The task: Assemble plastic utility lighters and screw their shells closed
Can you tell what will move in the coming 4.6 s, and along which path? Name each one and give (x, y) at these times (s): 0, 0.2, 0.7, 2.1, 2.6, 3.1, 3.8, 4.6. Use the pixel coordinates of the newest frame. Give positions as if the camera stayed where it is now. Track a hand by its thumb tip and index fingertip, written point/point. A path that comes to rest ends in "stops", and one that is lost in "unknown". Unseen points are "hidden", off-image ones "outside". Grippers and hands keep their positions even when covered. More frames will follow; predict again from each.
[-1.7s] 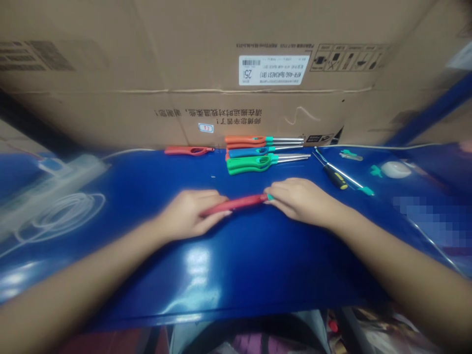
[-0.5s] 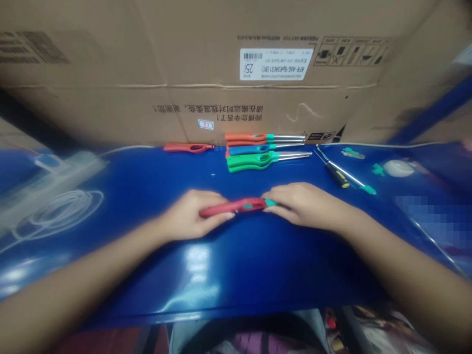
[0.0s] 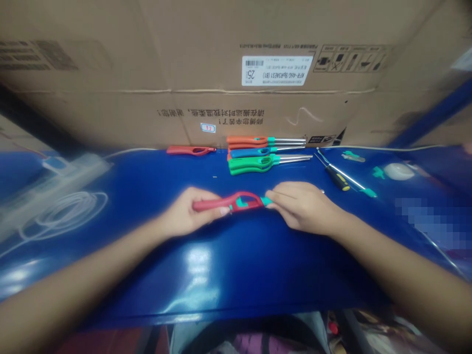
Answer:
red utility lighter: (242, 202) (242, 205) (249, 205) (262, 213) (246, 215) (249, 214) (265, 215) (264, 215)
black and yellow screwdriver: (336, 176) (336, 176) (336, 176) (284, 161) (229, 187) (234, 185) (277, 177) (275, 180)
left hand: (230, 211)/(219, 220) (230, 216)/(216, 224) (236, 217)/(240, 202) (237, 222)/(244, 208) (239, 226)/(245, 213) (240, 228)/(244, 211) (250, 234)/(254, 212) (242, 220)/(244, 220)
right hand: (270, 204)/(263, 200) (270, 206)/(265, 204) (270, 201)/(272, 201) (276, 163)/(268, 158) (228, 190)/(221, 185) (232, 186)/(226, 183) (295, 147)/(282, 165) (279, 169)/(277, 173)

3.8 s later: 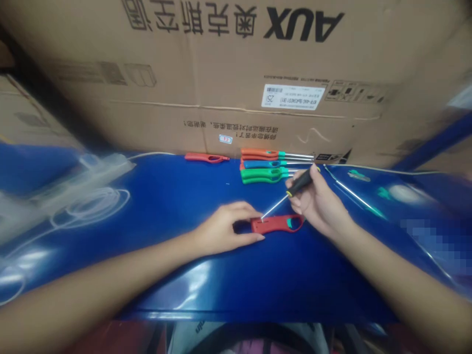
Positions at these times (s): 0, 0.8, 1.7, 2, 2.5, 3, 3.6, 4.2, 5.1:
red utility lighter: (279, 223) (278, 223) (270, 223) (264, 225) (270, 224) (267, 225) (268, 229) (285, 234) (284, 228)
black and yellow screwdriver: (295, 188) (291, 191) (298, 218) (293, 221) (301, 206) (298, 209) (294, 209) (290, 204) (306, 206)
left hand: (264, 240)/(267, 219) (257, 226)/(259, 225) (259, 243)/(262, 243) (260, 245)/(263, 243) (259, 237)/(267, 221) (259, 238)/(268, 223) (261, 241)/(269, 227) (268, 253)/(275, 233) (278, 237)/(285, 229)
right hand: (311, 163)/(297, 178) (294, 181)/(292, 185) (280, 231)/(304, 196) (280, 238)/(300, 193) (285, 221)/(316, 184) (282, 224)/(311, 189) (279, 222)/(290, 189) (303, 203)/(283, 181) (299, 212)/(292, 187)

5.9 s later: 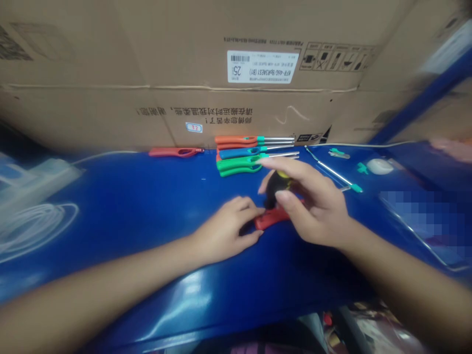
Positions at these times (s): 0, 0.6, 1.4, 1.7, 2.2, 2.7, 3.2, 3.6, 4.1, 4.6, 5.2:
black and yellow screwdriver: (275, 189) (280, 190) (279, 193) (286, 203) (279, 182) (282, 195) (284, 187) (282, 199) (286, 195) (278, 189) (285, 197)
right hand: (278, 192)/(261, 161) (285, 187)/(264, 165) (288, 196)/(258, 174) (283, 207)/(266, 185) (286, 181)/(265, 158) (276, 199)/(265, 182) (271, 192)/(268, 169) (274, 199)/(266, 185) (276, 196)/(266, 179) (281, 189)/(262, 164) (281, 198)/(254, 180)

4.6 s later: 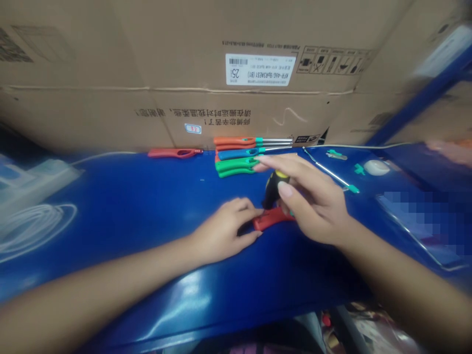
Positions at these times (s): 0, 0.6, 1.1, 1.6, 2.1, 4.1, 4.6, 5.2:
red utility lighter: (274, 216) (264, 221) (262, 222) (285, 213) (242, 153) stops
black and yellow screwdriver: (273, 190) (269, 197) (275, 188) (328, 136) (322, 136) (315, 168) stops
red lighter shell half: (174, 151) (174, 151) (174, 151) (174, 151) (174, 151) hidden (182, 211) (246, 223)
red lighter shell half: (174, 154) (174, 154) (174, 154) (174, 154) (174, 154) hidden (184, 216) (246, 227)
left hand: (262, 232)/(269, 217) (262, 231)/(268, 219) (261, 231)/(266, 221) (273, 225)/(272, 218) (232, 161)/(232, 157) unknown
right hand: (278, 190)/(258, 165) (277, 198)/(250, 181) (269, 194)/(258, 176) (316, 131)/(317, 124) (317, 135)/(316, 132) (275, 190)/(263, 181) (264, 209)/(251, 196) (264, 243)/(277, 234)

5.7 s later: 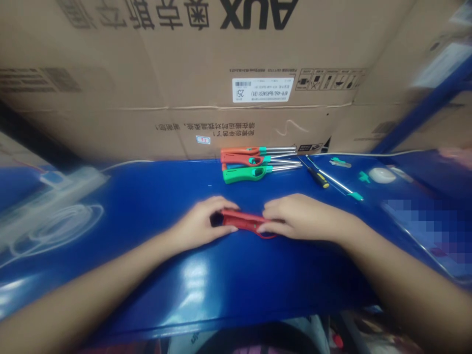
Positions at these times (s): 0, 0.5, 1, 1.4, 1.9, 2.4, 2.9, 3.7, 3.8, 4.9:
red lighter shell half: (247, 216) (251, 212) (242, 236) (246, 232) (245, 228) (249, 230) (237, 225) stops
red lighter shell half: (245, 225) (239, 206) (241, 207) (242, 208) (246, 208) (246, 210) (234, 204) stops
metal nozzle tube with teal tip and wires: (339, 185) (339, 185) (339, 185) (339, 185) (339, 185) (345, 186) (309, 170) (261, 210) (262, 211) (259, 219)
left hand: (237, 228)/(239, 211) (230, 213)/(233, 204) (230, 213)/(240, 206) (227, 231)/(246, 222) (223, 226)/(245, 217) (220, 226)/(244, 219) (207, 221)/(227, 208) (231, 213)/(238, 208) (231, 215)/(238, 210) (219, 218)/(238, 205)
right hand: (261, 231)/(275, 229) (269, 205)/(277, 213) (259, 228)/(266, 224) (264, 219)/(264, 219) (263, 221)/(263, 219) (333, 175)/(332, 173) (302, 167)/(303, 166) (267, 213)/(257, 209) (267, 214)/(258, 210) (270, 218)/(258, 216)

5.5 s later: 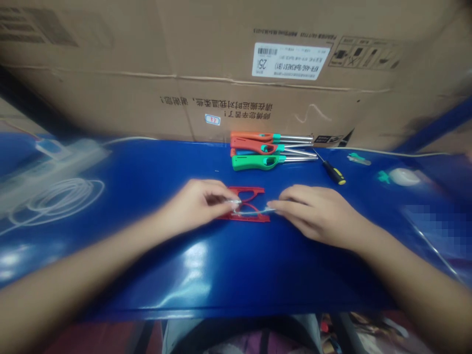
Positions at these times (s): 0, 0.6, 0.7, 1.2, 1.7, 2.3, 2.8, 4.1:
metal nozzle tube with teal tip and wires: (269, 210) (267, 217) (267, 218) (267, 218) (267, 218) (270, 222) (272, 221) (265, 224)
left hand: (237, 205)/(240, 203) (233, 209)/(241, 208) (234, 209)/(240, 208) (235, 210)/(236, 209) (238, 209)/(238, 211) (242, 212)/(240, 213) (245, 213)/(241, 212) (244, 213)/(244, 212)
right hand: (284, 211)/(271, 207) (277, 219)/(270, 220) (277, 220)/(270, 220) (275, 219)/(275, 223) (276, 219)/(279, 225) (272, 219)/(270, 223) (272, 217)/(271, 219) (266, 223)/(266, 223)

